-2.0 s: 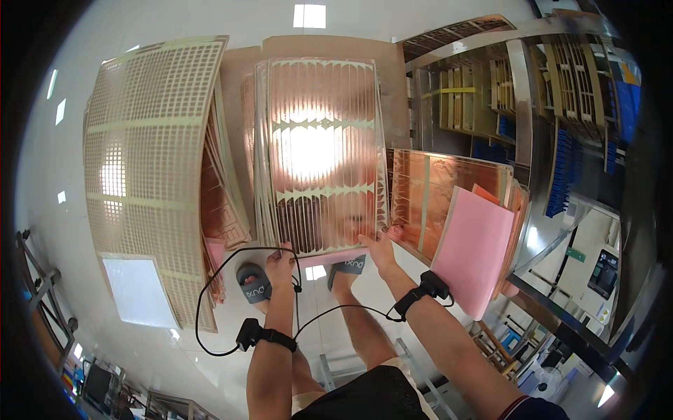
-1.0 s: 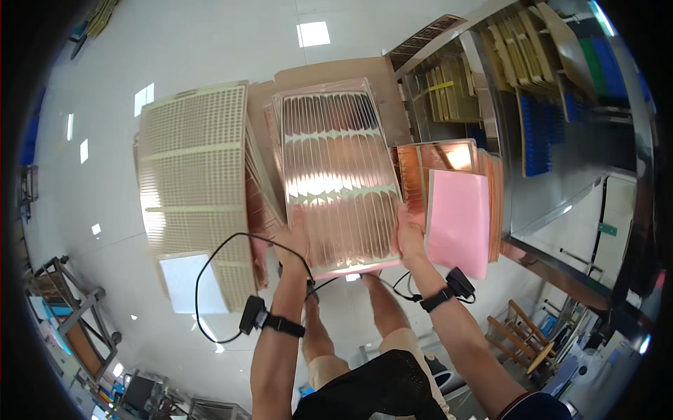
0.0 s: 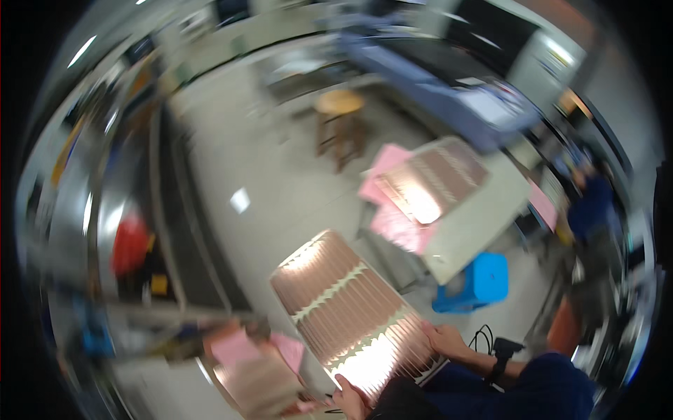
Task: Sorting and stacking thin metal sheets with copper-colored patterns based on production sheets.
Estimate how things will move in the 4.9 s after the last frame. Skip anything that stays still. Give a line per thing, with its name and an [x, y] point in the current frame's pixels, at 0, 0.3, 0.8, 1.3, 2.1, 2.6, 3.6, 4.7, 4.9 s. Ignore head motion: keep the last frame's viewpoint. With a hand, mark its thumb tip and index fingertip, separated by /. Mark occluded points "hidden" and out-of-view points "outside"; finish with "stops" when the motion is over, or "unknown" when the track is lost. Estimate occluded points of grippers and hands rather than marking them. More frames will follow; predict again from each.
stack of copper-patterned sheets: [352, 315] [418, 227] [458, 188] [459, 184] stops
pink production sheet: [372, 350] [412, 340] [402, 242] [404, 217] stops
left hand: [336, 373]/[347, 381] [383, 268]/[389, 289] [431, 165]/[424, 178] [427, 162]/[420, 163] [369, 272]/[372, 279] [358, 347]/[365, 345] outside [322, 397]/[319, 395] [316, 370]/[313, 369]
right hand: [426, 323]/[433, 344] [481, 275]/[468, 302] [475, 231]/[455, 243] [463, 235]/[455, 248] [418, 271]/[419, 268] [389, 284]/[386, 281] [382, 344]/[383, 344] [438, 246]/[440, 243] [439, 210]/[452, 204]

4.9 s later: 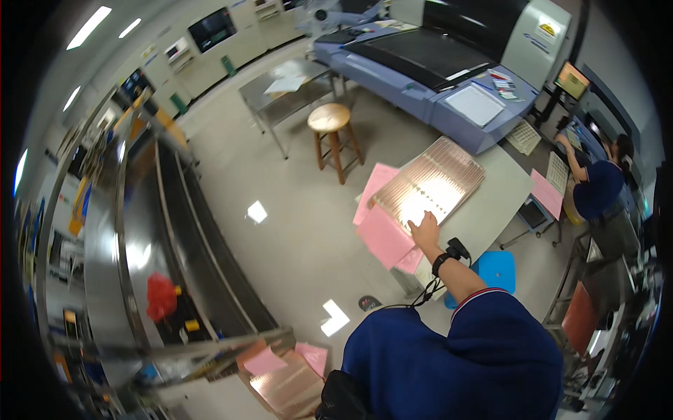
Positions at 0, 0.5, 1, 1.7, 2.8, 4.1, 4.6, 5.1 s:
pink production sheet: [385, 236] [384, 239] [395, 254] [389, 260] [328, 129] [327, 64] [331, 59] [333, 55]
left hand: [332, 375]/[330, 374] [289, 278]/[289, 278] [243, 222]/[245, 224] [265, 169]/[265, 172] [325, 68]/[330, 67] [306, 38]/[315, 36] [309, 34]/[318, 33] [311, 32]/[318, 30]
right hand: [414, 222]/[426, 213] [398, 193]/[425, 197] [375, 198]/[401, 202] [384, 255]/[378, 261] [323, 101]/[320, 113] [301, 85]/[301, 91] [304, 82]/[305, 88] [307, 83]/[309, 90]

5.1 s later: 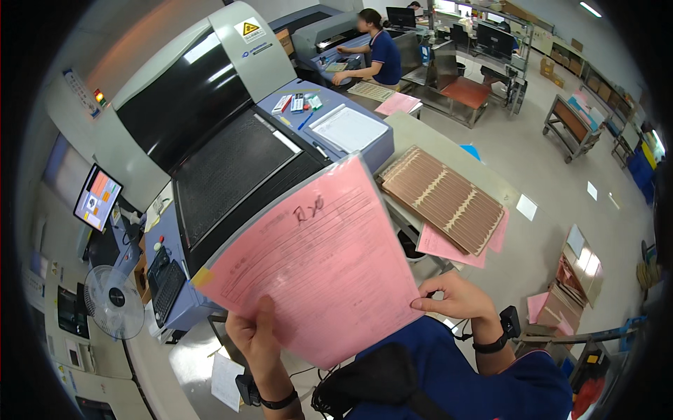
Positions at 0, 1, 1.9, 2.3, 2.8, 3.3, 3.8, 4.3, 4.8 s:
pink production sheet: [316, 268] [335, 265] [328, 266] [321, 277] [326, 274] [320, 272] [317, 278] [319, 280] [323, 279]
left hand: [262, 299]/[255, 284] [270, 294]/[262, 276] [269, 306]/[262, 278] [248, 305]/[244, 293] [252, 302]/[249, 287] [256, 308]/[252, 290] [251, 316]/[243, 299] [254, 314]/[251, 297] [256, 316]/[254, 298]
right hand: [417, 305]/[419, 304] [434, 313]/[431, 309] [419, 306]/[412, 305] [408, 307]/[425, 310] [412, 303]/[427, 308] [411, 305]/[416, 311] [413, 323]/[407, 316] stops

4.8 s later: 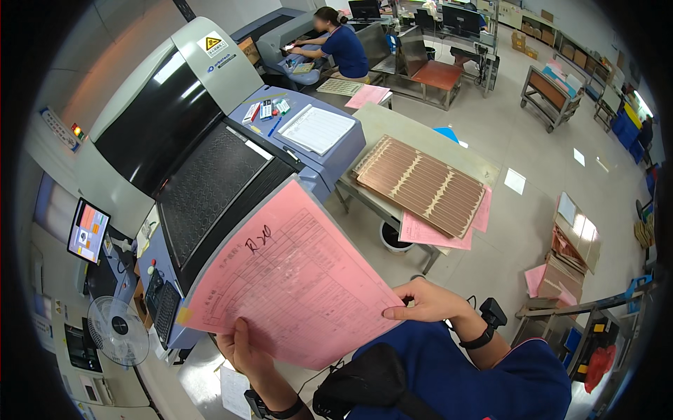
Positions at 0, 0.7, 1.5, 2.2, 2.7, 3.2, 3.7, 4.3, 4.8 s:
pink production sheet: [292, 281] [303, 270] [374, 191] [408, 158] [382, 174] [409, 204] [408, 202] [406, 197] [416, 200]
left hand: [234, 323]/[230, 307] [235, 303]/[234, 293] [301, 196]/[295, 218] [360, 158]/[357, 152] [343, 168]/[342, 164] [383, 208]/[382, 210] [380, 210]/[382, 217] [398, 215]/[398, 223] [369, 172]/[357, 172]
right hand: [389, 315]/[382, 309] [392, 300]/[401, 302] [436, 208]/[436, 219] [466, 189]/[460, 196] [452, 205]/[446, 212] [486, 231]/[482, 233] [486, 253]/[483, 256] [508, 249]/[506, 250] [463, 225]/[466, 232]

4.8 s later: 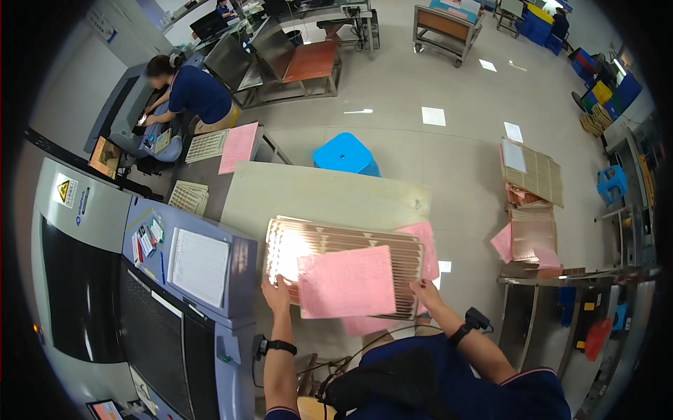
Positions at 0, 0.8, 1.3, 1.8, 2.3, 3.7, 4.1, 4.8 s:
stack of copper-patterned sheets: [345, 269] [335, 268] [350, 271] [350, 277] [356, 283] outside outside [541, 419]
pink production sheet: [346, 281] [333, 275] [354, 287] [354, 292] [360, 294] outside outside outside
left hand: [279, 275]/[267, 276] [275, 259]/[266, 264] [287, 289]/[281, 293] [292, 305]/[291, 313] [295, 304]/[297, 315] [552, 375]/[543, 378] [557, 370]/[549, 374] [545, 380]/[548, 373]
right hand: [411, 283]/[416, 281] [401, 289]/[415, 282] [416, 279]/[430, 273] [426, 273]/[430, 282] [425, 269]/[429, 283] outside outside outside

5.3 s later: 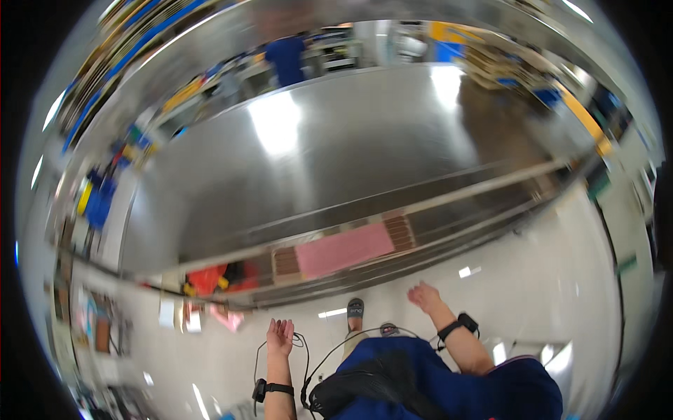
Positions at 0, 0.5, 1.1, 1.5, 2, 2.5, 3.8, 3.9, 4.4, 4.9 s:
left hand: [272, 321]/[280, 319] outside outside outside outside outside outside outside outside outside
right hand: [420, 282]/[413, 288] [363, 335]/[364, 338] outside outside outside outside outside outside outside outside

